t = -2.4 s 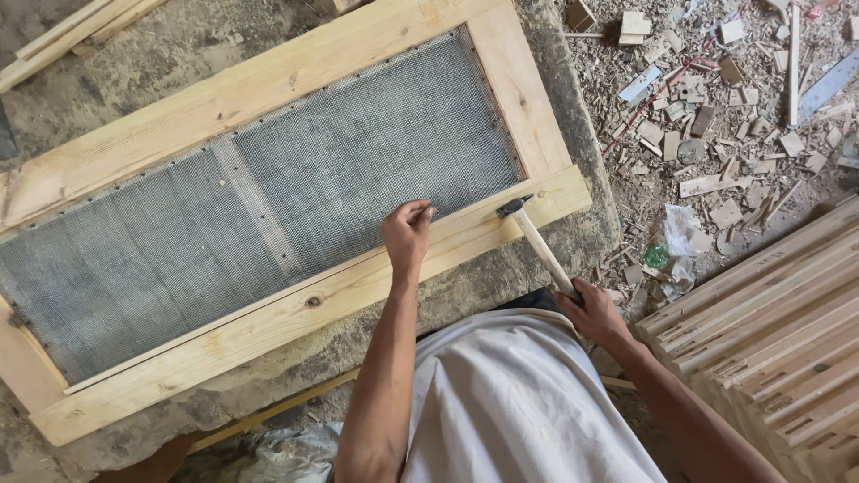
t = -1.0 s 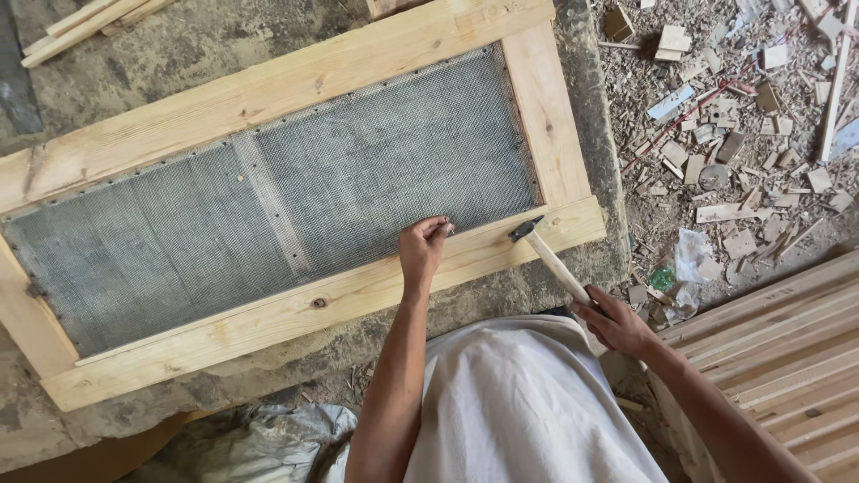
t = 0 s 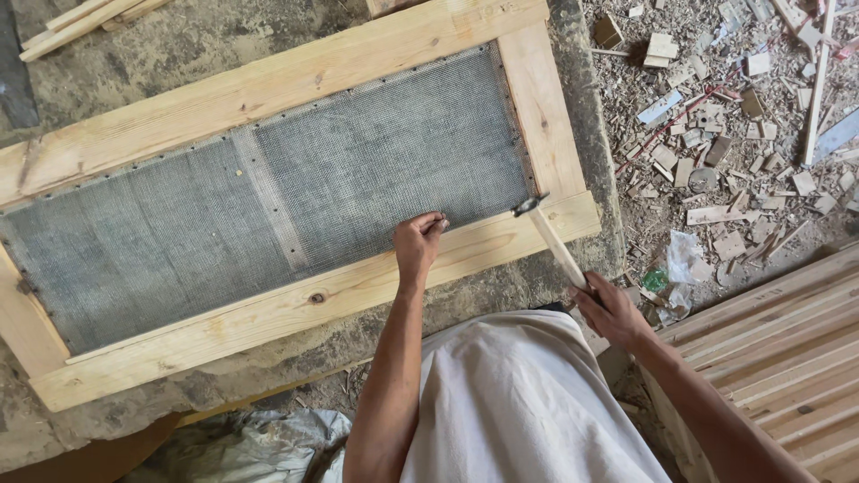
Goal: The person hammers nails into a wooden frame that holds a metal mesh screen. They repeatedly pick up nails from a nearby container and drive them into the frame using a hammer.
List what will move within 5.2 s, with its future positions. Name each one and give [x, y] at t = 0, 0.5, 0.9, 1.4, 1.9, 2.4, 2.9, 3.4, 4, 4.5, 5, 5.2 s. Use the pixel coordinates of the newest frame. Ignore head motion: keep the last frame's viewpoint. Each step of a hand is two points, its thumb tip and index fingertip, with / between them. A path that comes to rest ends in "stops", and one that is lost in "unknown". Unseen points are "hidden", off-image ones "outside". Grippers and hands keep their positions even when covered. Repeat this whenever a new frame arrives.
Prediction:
wooden-handled hammer: [557, 248] [486, 218] [488, 222] [479, 196] [485, 230] [483, 197] [487, 229] [486, 207] [487, 234] [489, 201] [487, 248] [486, 211]
right hand: [575, 294]/[580, 301] [519, 250]/[499, 220] [520, 242]/[499, 219] [514, 228]/[495, 197] [512, 254]/[489, 226] [511, 233]/[490, 201] [512, 256]/[492, 230] [517, 243]/[494, 207] [513, 263]/[491, 233] [519, 246]/[504, 203] [511, 279]/[493, 246] [516, 258]/[500, 214]

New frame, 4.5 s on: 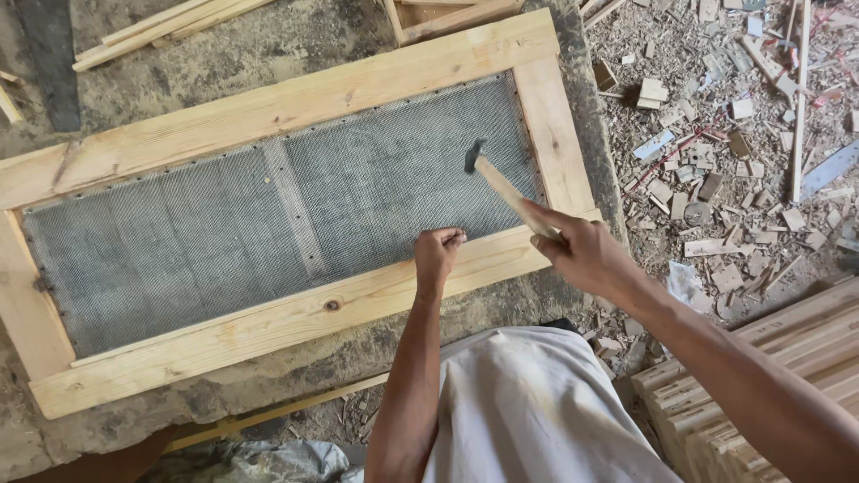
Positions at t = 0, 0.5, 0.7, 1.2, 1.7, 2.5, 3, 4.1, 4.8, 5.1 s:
wooden-handled hammer: [514, 200] [510, 246] [511, 210] [526, 228] [514, 232] [516, 216] [520, 204] [508, 233] [512, 245] [509, 202]
left hand: [463, 239]/[462, 233] [463, 239]/[463, 234] [464, 237]/[465, 232] [466, 244]/[457, 229] [450, 299]/[439, 252] [450, 298]/[437, 252] [452, 300]/[439, 252] [463, 237]/[457, 240] stops
right hand: [543, 242]/[528, 203] [535, 275]/[516, 245] [541, 253]/[524, 213] [545, 265]/[533, 232] [541, 269]/[527, 232] [543, 252]/[529, 213] [541, 238]/[530, 200] [527, 260]/[512, 225] [526, 248]/[509, 219] [523, 229]/[512, 193]

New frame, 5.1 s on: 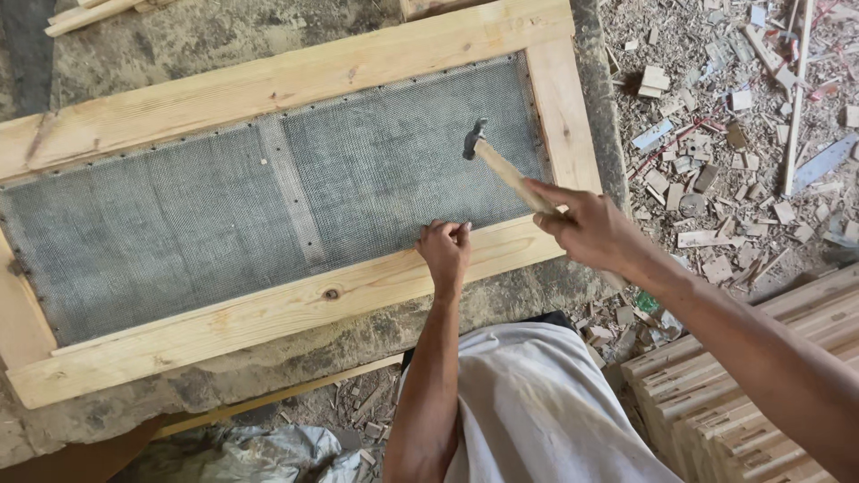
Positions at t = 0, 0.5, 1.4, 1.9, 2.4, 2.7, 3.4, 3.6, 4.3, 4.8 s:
wooden-handled hammer: [526, 190] [529, 237] [534, 216] [534, 241] [532, 226] [537, 236] [539, 200] [533, 251] stops
left hand: [468, 226]/[461, 230] [469, 227]/[462, 230] [469, 227]/[462, 230] [469, 228]/[464, 231] [469, 229]/[462, 232] [470, 225]/[464, 228] [452, 287]/[445, 240] stops
right hand: [540, 220]/[528, 181] [541, 254]/[529, 227] [549, 244]/[537, 208] [544, 258]/[535, 234] [545, 244]/[529, 214] [548, 258]/[530, 232] [549, 236]/[536, 189] [543, 269]/[527, 237] [541, 274]/[531, 242] [544, 265]/[531, 239]

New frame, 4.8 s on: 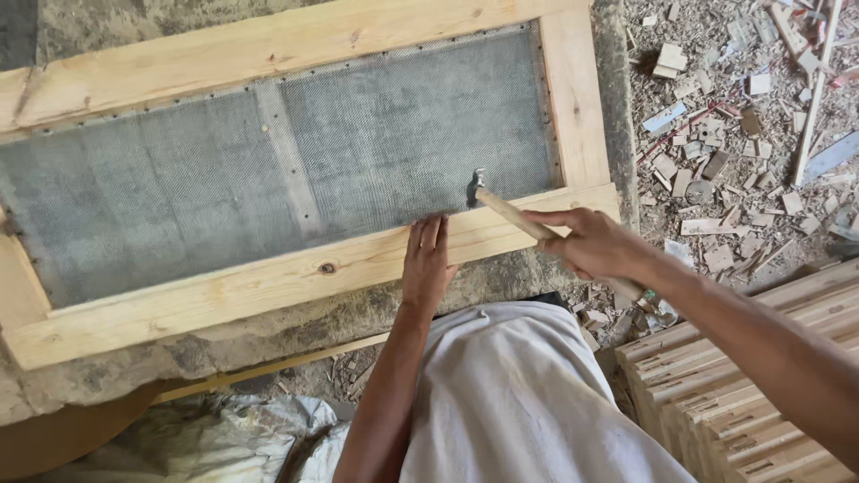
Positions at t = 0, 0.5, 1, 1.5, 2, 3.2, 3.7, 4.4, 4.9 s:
wooden-handled hammer: [538, 231] [544, 222] [544, 200] [539, 178] [549, 167] [552, 216] [553, 228] [551, 205] [548, 176]
right hand: [545, 243]/[533, 217] [550, 233]/[536, 205] [554, 213]/[539, 186] [549, 193]/[531, 154] [558, 186]/[545, 145] [553, 224]/[535, 203] [549, 232]/[537, 218] [553, 220]/[535, 186] [551, 182]/[529, 149]

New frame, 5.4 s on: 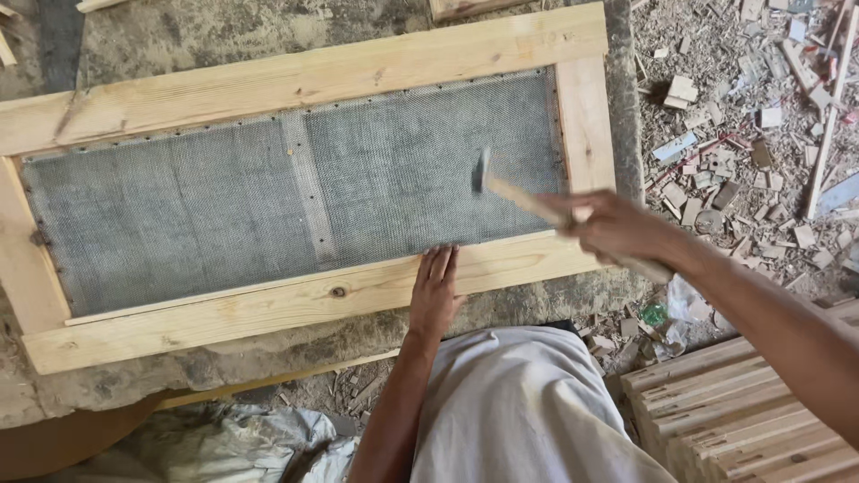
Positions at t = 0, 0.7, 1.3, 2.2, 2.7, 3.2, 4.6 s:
wooden-handled hammer: [564, 223] [569, 190] [564, 172] [569, 175] [577, 166] [542, 283] [512, 288]
small metal nail: hidden hidden hidden outside [428, 122] [375, 252] [361, 253]
left hand: [463, 296]/[457, 246] [459, 247]/[456, 214] outside outside [430, 119]/[425, 114] [375, 248]/[374, 241] [366, 254]/[360, 249]
right hand: [562, 233]/[547, 202] [568, 220]/[569, 201] [569, 198]/[568, 196] [574, 200]/[574, 203] [571, 200]/[579, 200] [532, 306]/[533, 313] [520, 321]/[526, 320]

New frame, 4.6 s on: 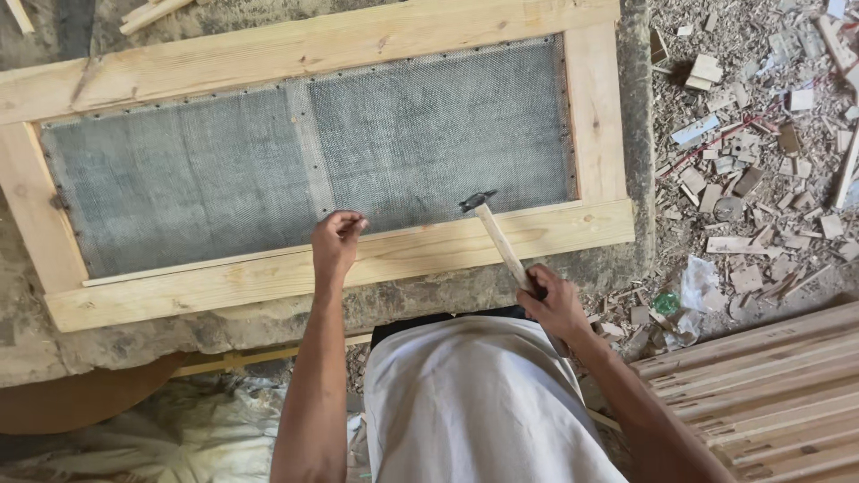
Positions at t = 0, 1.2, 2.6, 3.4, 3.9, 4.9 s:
wooden-handled hammer: [510, 258] [379, 243] [377, 243] [378, 242] [363, 211] [371, 226]
left hand: [367, 223]/[362, 219] [364, 228]/[363, 223] [367, 231]/[366, 228] [368, 234]/[369, 229] [371, 232]/[371, 228] [367, 235]/[344, 225]
right hand: [516, 290]/[524, 290] [392, 271]/[389, 234] [393, 270]/[377, 237] [396, 270]/[381, 242] [384, 251]/[372, 214] [387, 255]/[377, 223]

